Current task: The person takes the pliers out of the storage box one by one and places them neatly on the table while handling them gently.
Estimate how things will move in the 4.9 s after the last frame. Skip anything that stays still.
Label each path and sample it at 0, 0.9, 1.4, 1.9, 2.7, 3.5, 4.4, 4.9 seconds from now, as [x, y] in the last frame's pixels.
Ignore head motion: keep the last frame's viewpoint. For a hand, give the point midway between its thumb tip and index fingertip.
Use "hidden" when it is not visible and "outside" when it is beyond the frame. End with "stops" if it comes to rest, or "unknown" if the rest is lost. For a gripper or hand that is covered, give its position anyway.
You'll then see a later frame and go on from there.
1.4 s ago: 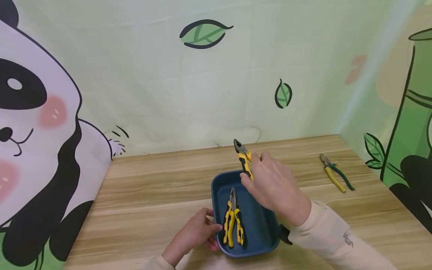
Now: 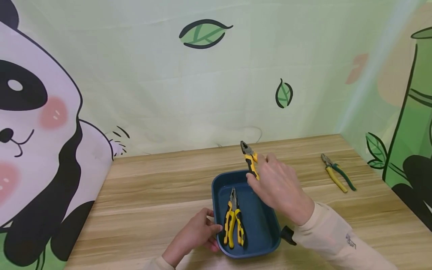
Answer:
yellow and black combination pliers: [252, 162] [259, 161] [262, 161] [267, 160] [274, 160] [287, 159] [299, 158] [304, 159]
right hand: [249, 163] [255, 163] [258, 163] [263, 162] [269, 159] [280, 159] [291, 160] [296, 160]

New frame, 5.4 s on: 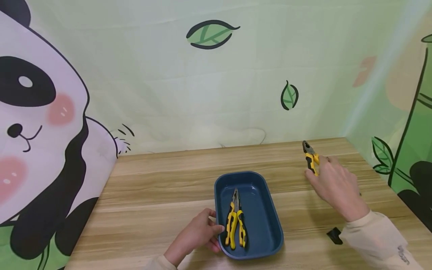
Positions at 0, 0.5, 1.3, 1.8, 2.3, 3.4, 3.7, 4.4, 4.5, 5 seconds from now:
right hand: [304, 164] [306, 164] [306, 164] [306, 164] [307, 164] [307, 166] [307, 168] [307, 173] stops

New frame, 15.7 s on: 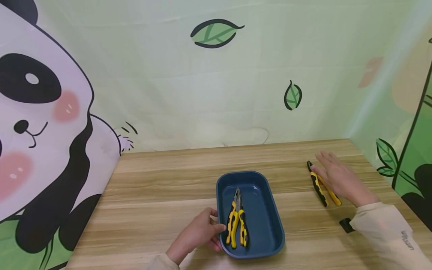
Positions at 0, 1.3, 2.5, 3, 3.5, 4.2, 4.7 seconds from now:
right hand: [303, 158] [311, 140] unknown

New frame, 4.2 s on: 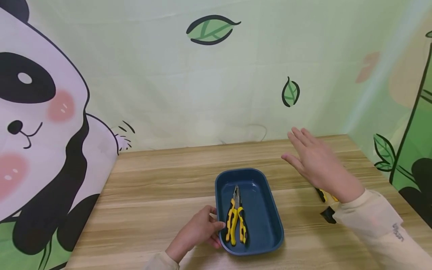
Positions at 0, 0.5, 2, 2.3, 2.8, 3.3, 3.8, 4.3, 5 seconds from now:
right hand: [278, 144] [268, 151] [241, 170] [240, 173] [239, 174] [239, 181] [238, 187] [238, 191] [237, 201]

